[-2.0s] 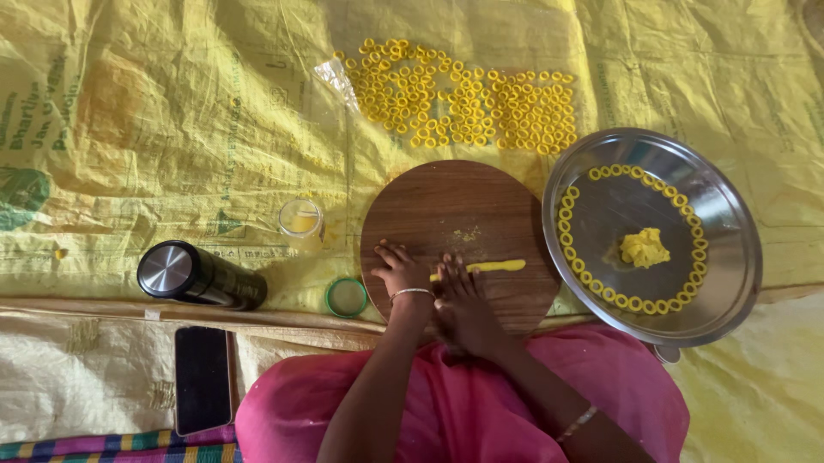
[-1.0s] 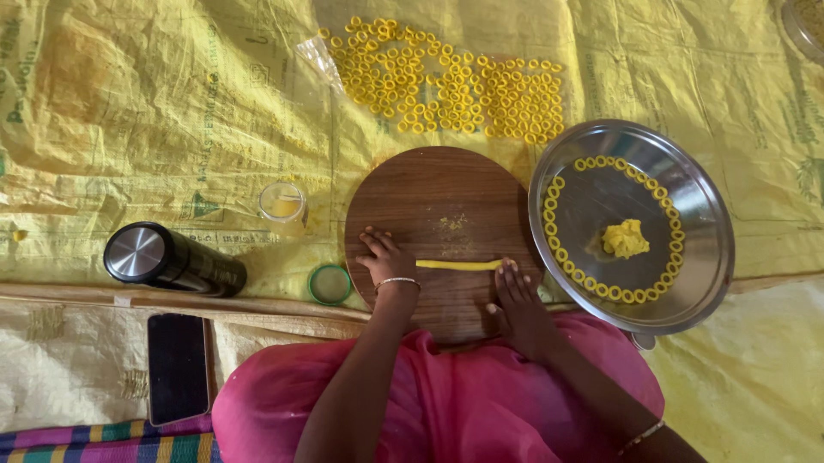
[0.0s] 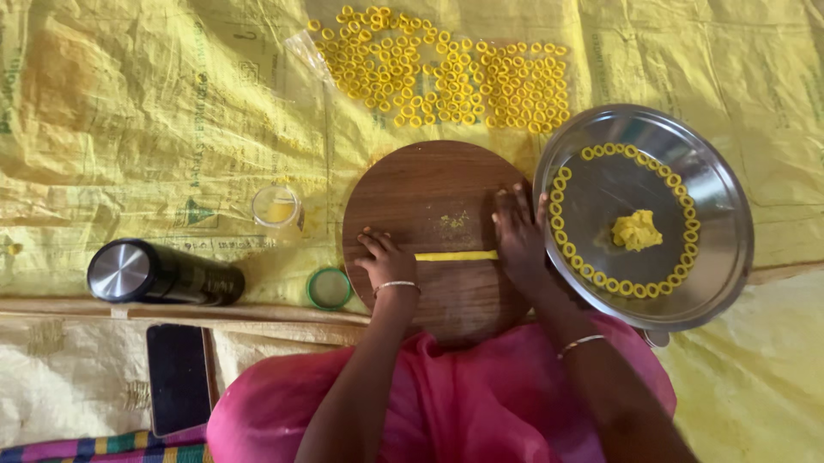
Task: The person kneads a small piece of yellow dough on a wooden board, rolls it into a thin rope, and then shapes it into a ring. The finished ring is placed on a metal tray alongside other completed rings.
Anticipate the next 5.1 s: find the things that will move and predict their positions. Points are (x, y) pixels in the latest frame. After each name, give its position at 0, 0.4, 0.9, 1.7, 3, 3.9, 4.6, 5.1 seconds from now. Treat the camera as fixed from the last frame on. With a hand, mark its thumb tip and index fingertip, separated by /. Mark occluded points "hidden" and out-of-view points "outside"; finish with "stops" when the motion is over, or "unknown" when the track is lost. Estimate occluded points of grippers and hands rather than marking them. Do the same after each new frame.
yellow dough rope: (469, 256) (462, 243) (459, 241) (460, 249) (474, 255) (461, 231) (468, 232) (472, 247)
right hand: (495, 211)/(507, 182) (486, 187)/(505, 155) (493, 185)/(492, 147) (466, 199)/(486, 166) (445, 227)/(458, 191) (423, 227)/(428, 191) (419, 242)/(421, 203) (433, 272)/(441, 233)

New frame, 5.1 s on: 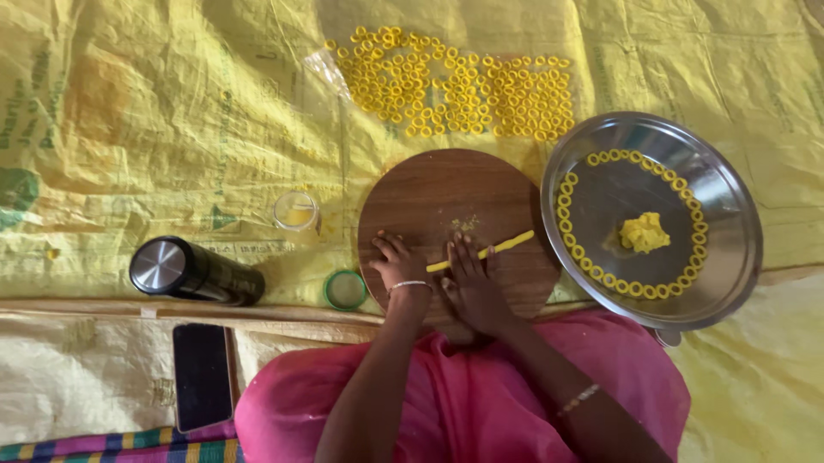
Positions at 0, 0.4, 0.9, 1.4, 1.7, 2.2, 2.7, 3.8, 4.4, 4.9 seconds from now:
yellow dough rope: (482, 253) (477, 248) (482, 258) (468, 230) (483, 255) (469, 258) (484, 251) (445, 218) (463, 242) (450, 238)
left hand: (421, 270)/(397, 237) (409, 258)/(394, 234) (406, 258)/(394, 234) (405, 253)/(393, 232) (408, 253)/(393, 227) (470, 272)/(469, 242) (473, 251)/(479, 237) (436, 223)/(442, 214) (446, 239)/(441, 200) (388, 218)/(383, 184)
right hand: (444, 279)/(451, 240) (473, 269)/(472, 237) (479, 286)/(487, 249) (469, 224)/(477, 193) (499, 273)/(494, 247) (482, 269)/(479, 248) (495, 264)/(501, 244) (607, 214)/(610, 200) (600, 229)/(604, 202) (476, 240)/(470, 223)

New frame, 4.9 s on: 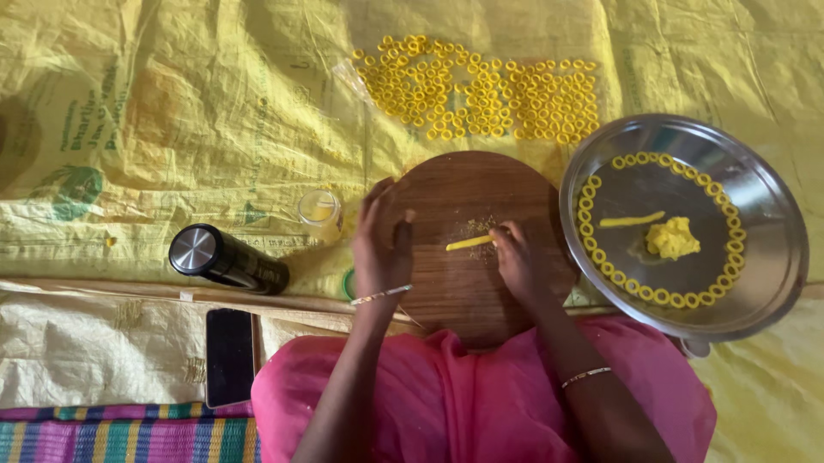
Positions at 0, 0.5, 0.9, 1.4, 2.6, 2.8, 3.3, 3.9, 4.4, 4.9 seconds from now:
yellow dough rope: (472, 242) (484, 236) (486, 245) (482, 247) (504, 249) (499, 228) (505, 251) (498, 246) stops
left hand: (407, 218)/(402, 185) (424, 196)/(422, 176) (429, 196)/(426, 175) (427, 199)/(423, 179) (437, 205)/(437, 191) (436, 206)/(435, 189) (445, 205)/(446, 189) (449, 206)/(448, 192) stops
right hand: (499, 244)/(493, 227) (483, 243)/(499, 212) (492, 265)/(501, 233) (478, 269)/(486, 238) (479, 284)/(490, 249) (465, 233)/(477, 200) (481, 289)/(490, 253) (462, 280)/(470, 243) (464, 272)/(465, 239) (461, 274)/(462, 245)

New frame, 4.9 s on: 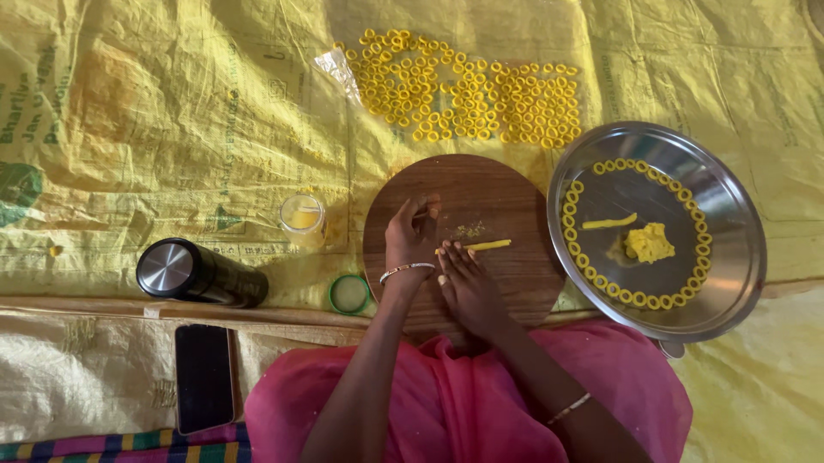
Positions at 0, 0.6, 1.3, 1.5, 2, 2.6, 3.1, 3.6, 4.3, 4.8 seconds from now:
yellow dough rope: (476, 247) (485, 226) (487, 251) (485, 231) (484, 257) (486, 258) (487, 259) (482, 261) (484, 258) (484, 250)
right hand: (443, 276)/(444, 246) (456, 245)/(460, 214) (474, 271)/(483, 235) (465, 231)/(476, 196) (483, 281)/(486, 248) (505, 270)/(508, 240) (528, 264)/(530, 256) (516, 257)/(522, 250) (525, 285)/(516, 253) (519, 272)/(508, 236)

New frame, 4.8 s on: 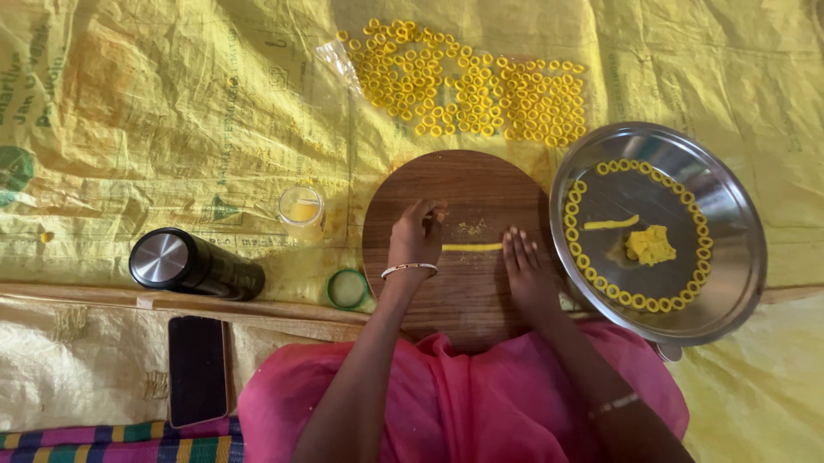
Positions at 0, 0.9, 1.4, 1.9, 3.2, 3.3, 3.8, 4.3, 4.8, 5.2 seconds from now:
yellow dough rope: (483, 247) (486, 251) (486, 230) (489, 257) (490, 245) (489, 242) (484, 249) (481, 233) (479, 227) (480, 224)
right hand: (518, 270)/(508, 234) (490, 276)/(497, 244) (460, 237)/(472, 207) (479, 289)/(482, 257) (451, 286)/(455, 254) (447, 281)/(454, 249) (437, 288)/(441, 266) (430, 270)/(432, 241) (426, 256)/(431, 225) (430, 255)/(433, 221)

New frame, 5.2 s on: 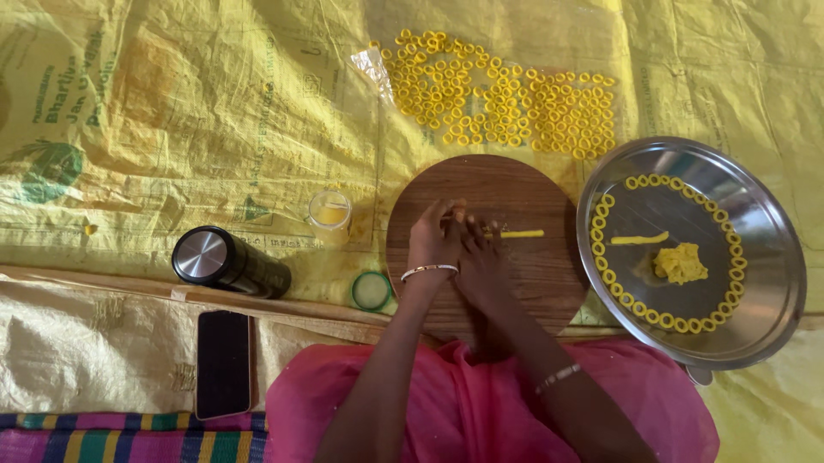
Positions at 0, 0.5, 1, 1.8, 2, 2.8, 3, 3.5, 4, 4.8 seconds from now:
yellow dough rope: (502, 234) (504, 246) (503, 252) (505, 249) (507, 256) (510, 256) (509, 240) (507, 239) (508, 240) (510, 258)
right hand: (450, 263)/(455, 229) (455, 272)/(462, 244) (455, 282)/(463, 253) (457, 271)/(467, 239) (461, 285)/(470, 255) (468, 283)/(475, 251) (465, 255)/(473, 224) (464, 247)/(477, 216) (466, 251)/(482, 223) (471, 276)/(484, 247)

